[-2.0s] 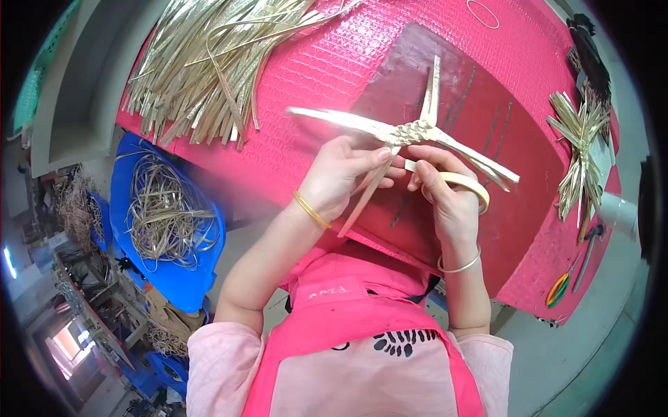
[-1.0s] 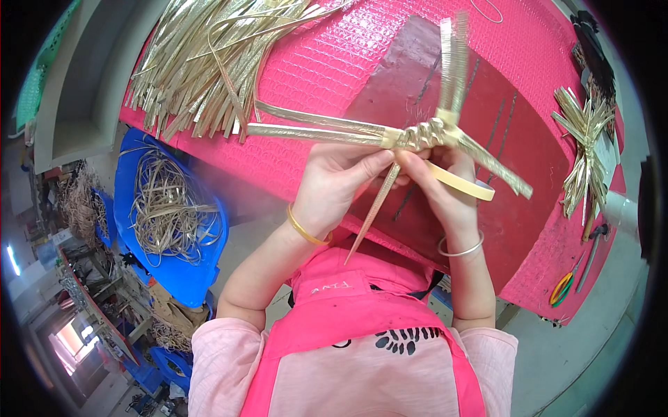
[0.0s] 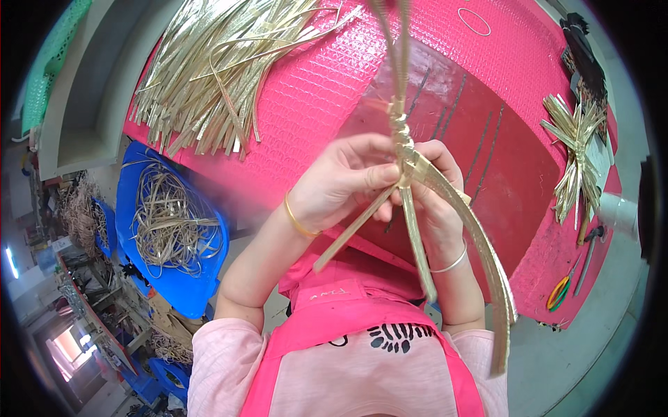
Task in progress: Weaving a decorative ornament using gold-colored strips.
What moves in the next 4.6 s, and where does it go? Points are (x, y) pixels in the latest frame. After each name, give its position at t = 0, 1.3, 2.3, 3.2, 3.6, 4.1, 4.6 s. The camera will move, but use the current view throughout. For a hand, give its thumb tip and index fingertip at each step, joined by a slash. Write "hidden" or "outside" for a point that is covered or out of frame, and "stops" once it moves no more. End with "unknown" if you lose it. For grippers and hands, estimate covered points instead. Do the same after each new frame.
woven gold strip ornament: (402, 141) (546, 173) hidden hidden hidden hidden hidden
roll of yellowish tape: (460, 197) (455, 210) stops
taped gold strips: hidden hidden (400, 88) (318, 107) (373, 107) (361, 113) (380, 114)
taped gold strips: hidden hidden hidden (467, 131) (417, 108) (387, 109) hidden
left hand: (387, 171)/(406, 163) (520, 210)/(522, 194) (396, 100)/(396, 94) (334, 112)/(329, 110) (376, 114)/(387, 103) (358, 112)/(361, 104) (367, 127)/(372, 108)
right hand: (408, 175)/(410, 164) (537, 181)/(538, 159) (428, 70)/(414, 75) (469, 136)/(463, 122) (427, 122)/(426, 106) (396, 123)/(388, 113) (399, 122)/(398, 108)

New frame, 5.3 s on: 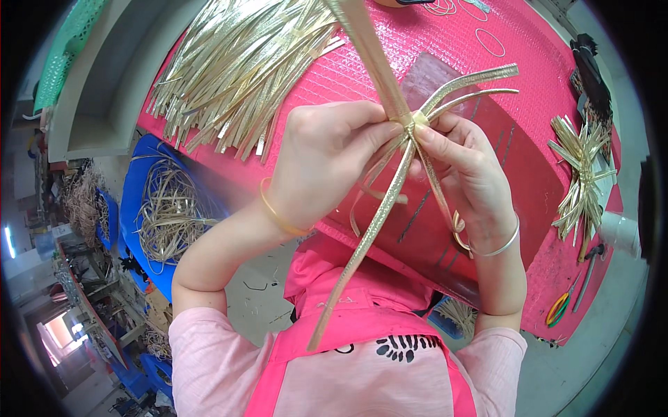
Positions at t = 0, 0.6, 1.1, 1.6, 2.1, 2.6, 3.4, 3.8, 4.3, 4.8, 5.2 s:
taped gold strips: (410, 125) (407, 123) (408, 118) (416, 108) (421, 137) (431, 152) (429, 159) (418, 141) (428, 149) (425, 145) (430, 132)
left hand: (387, 130)/(391, 122) (384, 131)/(383, 121) (397, 131)/(388, 122) (414, 114)/(417, 138) (420, 153)/(418, 152) (424, 167)/(431, 171) (416, 171)/(412, 161) (410, 154)/(409, 156) (411, 159)/(414, 145) (417, 166)/(419, 153) (420, 154)/(418, 156)
right hand: (426, 129)/(404, 126) (420, 134)/(409, 131) (422, 130)/(413, 126) (429, 128)/(437, 120) (430, 152)/(429, 150) (454, 145)/(432, 151) (438, 173)/(434, 159) (423, 157)/(422, 134) (435, 164)/(426, 153) (433, 163)/(425, 158) (449, 151)/(454, 140)

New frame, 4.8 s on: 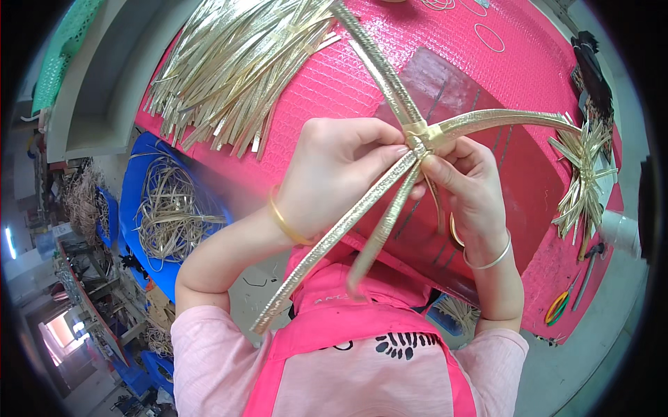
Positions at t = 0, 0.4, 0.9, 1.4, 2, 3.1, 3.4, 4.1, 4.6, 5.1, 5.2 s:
taped gold strips: (420, 141) (424, 127) (428, 130) (434, 141) (418, 129) (409, 110) (420, 104) (432, 141) (420, 127) (411, 123) (414, 122)
left hand: (411, 162)/(413, 149) (413, 150)/(412, 152) (425, 142)/(423, 136) (411, 148)/(396, 147) (406, 132)/(412, 129) (405, 121)/(410, 130) (416, 104)/(416, 109) (423, 166)/(424, 162) (402, 138)/(388, 137) (385, 131)/(389, 124) (384, 132)/(390, 121)
right hand: (428, 159)/(419, 154) (444, 146)/(450, 135) (436, 147)/(430, 143) (439, 146)/(426, 151) (419, 136)/(415, 131) (424, 129)/(430, 123) (433, 128)/(431, 110) (448, 113)/(424, 130) (419, 139)/(410, 139) (415, 141)/(411, 129) (425, 146)/(414, 137)

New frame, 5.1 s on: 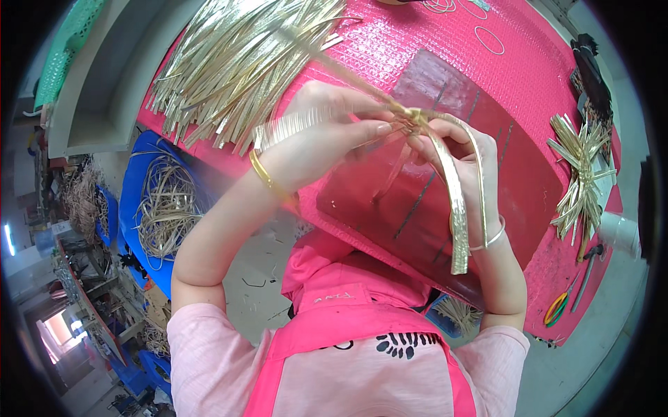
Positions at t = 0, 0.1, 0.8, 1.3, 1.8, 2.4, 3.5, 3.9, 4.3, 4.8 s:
roll of yellowish tape: (459, 227) (459, 227) (459, 227) (459, 227) (459, 227) (459, 227) (508, 207) (520, 254) (491, 197) (490, 208)
taped gold strips: (412, 122) (416, 122) (419, 110) (436, 113) (438, 132) (423, 127) (451, 205) (441, 125) (441, 129) (454, 137)
left hand: (387, 130)/(391, 123) (386, 131)/(393, 120) (411, 136)/(407, 142) (432, 129)/(423, 125) (431, 161)/(427, 165) (419, 153)/(421, 155) (430, 225)/(437, 221) (432, 149)/(437, 148) (434, 160)/(441, 150) (438, 160)/(454, 150)
right hand: (416, 140)/(413, 129) (427, 145)/(415, 137) (429, 135)/(437, 127) (447, 140)/(444, 127) (444, 115)/(432, 121) (434, 145)/(433, 152) (473, 194)/(491, 180) (487, 230)/(481, 228) (448, 161)/(448, 162) (453, 173)/(448, 163)

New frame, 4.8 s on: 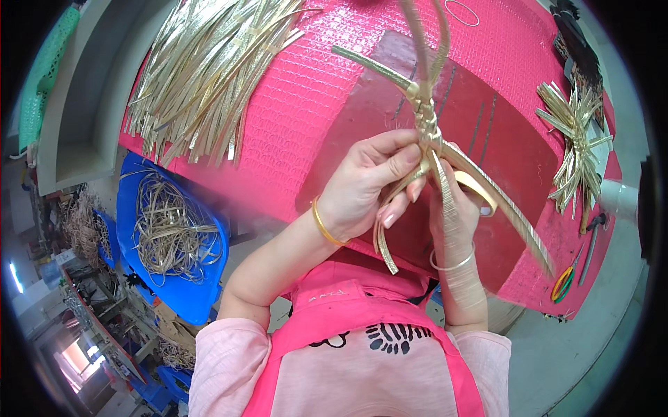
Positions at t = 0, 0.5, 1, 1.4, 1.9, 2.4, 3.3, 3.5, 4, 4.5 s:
roll of yellowish tape: (475, 193) (461, 203) (457, 185) (465, 174) (476, 221) (461, 131) (456, 180) (458, 192) (454, 200) (454, 189)
taped gold strips: (427, 120) (442, 161) (401, 129) (390, 110) (406, 120) (403, 134) (410, 147) (417, 147) (418, 173) (406, 128)
left hand: (410, 147)/(429, 134) (397, 161)/(410, 152) (393, 171)/(399, 155) (402, 144)/(405, 134) (435, 208)/(434, 192) (394, 154)/(386, 143) (394, 168)/(401, 161) (391, 164)/(399, 160) (400, 194)/(394, 173) (389, 163)/(390, 144)
right hand: (431, 159)/(424, 149) (416, 186)/(425, 151) (410, 158)/(413, 154) (449, 140)/(440, 145) (486, 208)/(487, 130) (395, 129)/(410, 127) (404, 164)/(404, 180) (408, 170)/(407, 178) (409, 180)/(414, 176) (404, 169)/(413, 163)

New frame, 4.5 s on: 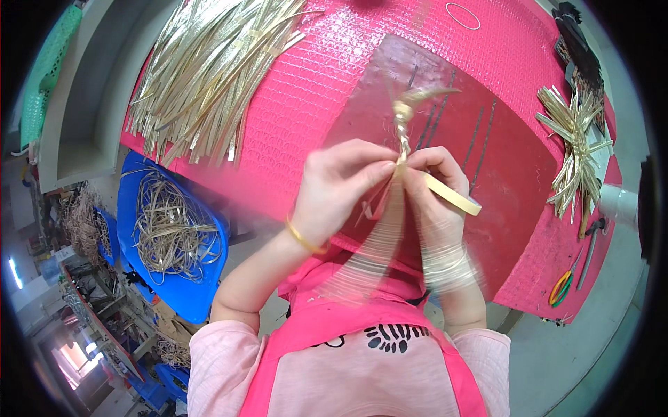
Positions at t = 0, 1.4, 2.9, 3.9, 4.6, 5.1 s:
roll of yellowish tape: (451, 194) (517, 185) stops
taped gold strips: (403, 133) (607, 158) hidden hidden hidden hidden
taped gold strips: hidden hidden (348, 71) (411, 125) (418, 122) (415, 114)
taped gold strips: hidden hidden (427, 109) (434, 131) hidden hidden
left hand: (386, 167)/(388, 148) (467, 177)/(473, 168) (340, 66)/(349, 61) (409, 124)/(410, 121) (409, 138)/(406, 129) (404, 128)/(388, 116)
right hand: (401, 173)/(410, 167) (606, 175)/(598, 159) (431, 110)/(427, 106) (439, 137)/(439, 123) (433, 129)/(429, 112) (425, 128)/(410, 108)

